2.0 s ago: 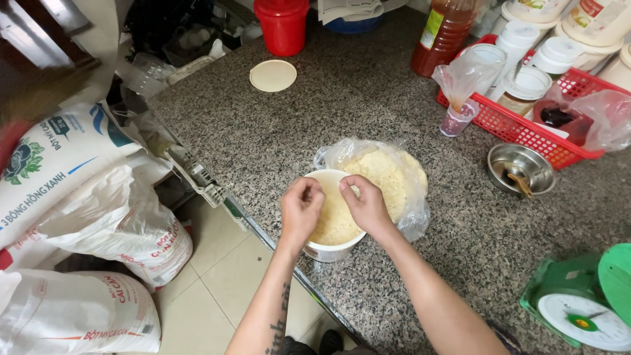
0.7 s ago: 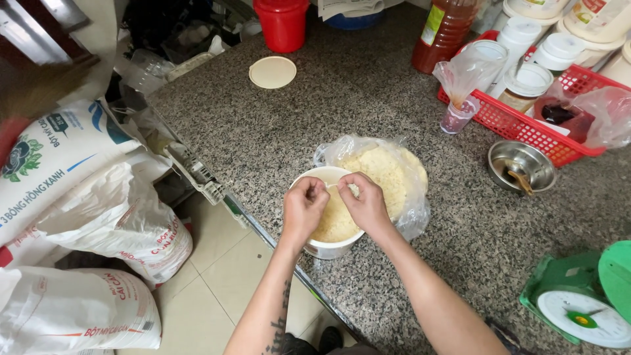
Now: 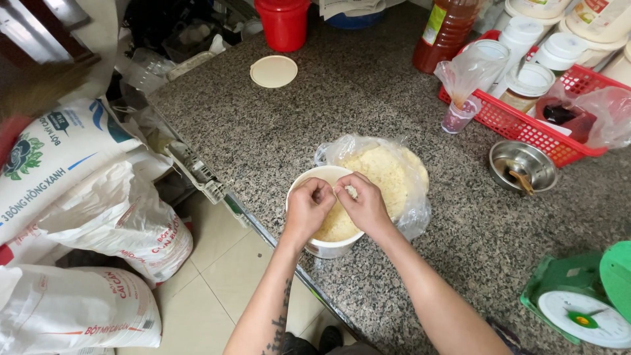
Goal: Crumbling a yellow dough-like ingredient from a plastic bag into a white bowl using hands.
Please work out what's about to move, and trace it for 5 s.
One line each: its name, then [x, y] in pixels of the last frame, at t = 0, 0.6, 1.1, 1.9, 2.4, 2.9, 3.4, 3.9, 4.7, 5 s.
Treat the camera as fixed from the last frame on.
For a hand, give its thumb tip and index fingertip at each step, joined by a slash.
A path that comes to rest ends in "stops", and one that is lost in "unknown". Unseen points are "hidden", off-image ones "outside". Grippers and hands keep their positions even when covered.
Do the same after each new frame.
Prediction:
pale yellow dough-like clump: [350, 190] [352, 190] [353, 189] [340, 196] [342, 180] [350, 183] stops
left hand: [332, 196]/[331, 196] [331, 192]/[332, 194] [328, 187]/[331, 191] [336, 197]/[337, 186] [317, 179]/[321, 180] [318, 182]/[322, 183] [322, 188]/[323, 188] [326, 188]/[327, 189] [310, 177]/[317, 181] [332, 187]/[329, 178]
right hand: [339, 191]/[337, 190] [341, 187]/[337, 188] [341, 190]/[339, 189] [344, 167]/[334, 166] [350, 180]/[338, 167] [338, 179]/[334, 177] [337, 181]/[334, 181] [334, 184]/[331, 184] [349, 174]/[342, 175] [337, 180]/[335, 179]

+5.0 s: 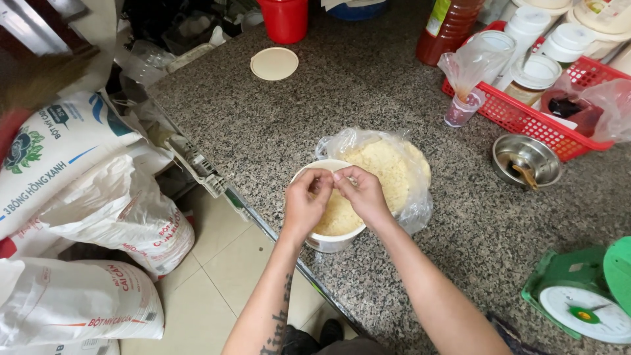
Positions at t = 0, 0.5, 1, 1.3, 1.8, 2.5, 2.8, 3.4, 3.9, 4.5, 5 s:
pale yellow dough-like clump: [350, 180] [349, 181] [347, 182] [345, 182] [341, 183] [337, 179] [344, 176] [350, 182] [348, 183] [343, 187] [335, 180]
left hand: [333, 181]/[330, 173] [331, 182]/[332, 185] [331, 183]/[332, 186] [307, 169]/[313, 173] [326, 179]/[329, 177] [322, 175]/[325, 176] [316, 172]/[321, 173] [324, 176]/[326, 172] [330, 181]/[331, 180] [320, 176]/[323, 176] [322, 178]/[328, 177]
right hand: [338, 175]/[336, 174] [337, 177]/[334, 176] [336, 179]/[332, 179] [353, 169]/[348, 169] [343, 169]/[332, 171] [346, 175]/[336, 164] [353, 173]/[345, 158] [340, 175]/[334, 174] [336, 176]/[330, 182] [345, 171]/[335, 179] [341, 180]/[333, 168]

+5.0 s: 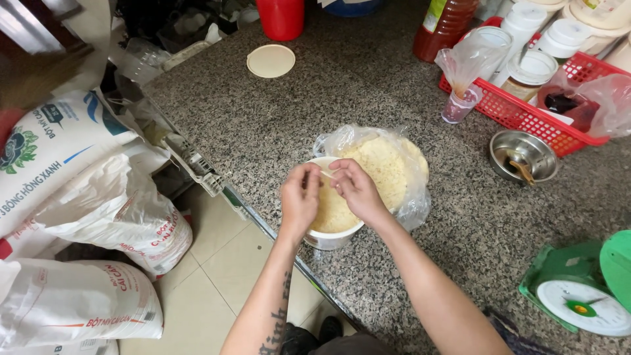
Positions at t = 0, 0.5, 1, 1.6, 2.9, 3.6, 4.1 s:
pale yellow dough-like clump: [333, 177] [345, 179] [347, 179] [358, 172] [340, 186] [329, 178] [345, 182]
left hand: [321, 175]/[326, 173] [324, 175]/[330, 174] [329, 182]/[328, 183] [310, 169]/[316, 174] [332, 185]/[331, 172] [320, 175]/[326, 177] [322, 177]/[323, 180]
right hand: [340, 177]/[331, 165] [332, 181]/[329, 176] [333, 177]/[331, 176] [352, 165]/[347, 164] [350, 154]/[339, 154] [346, 182]/[334, 172] [337, 177]/[333, 177]

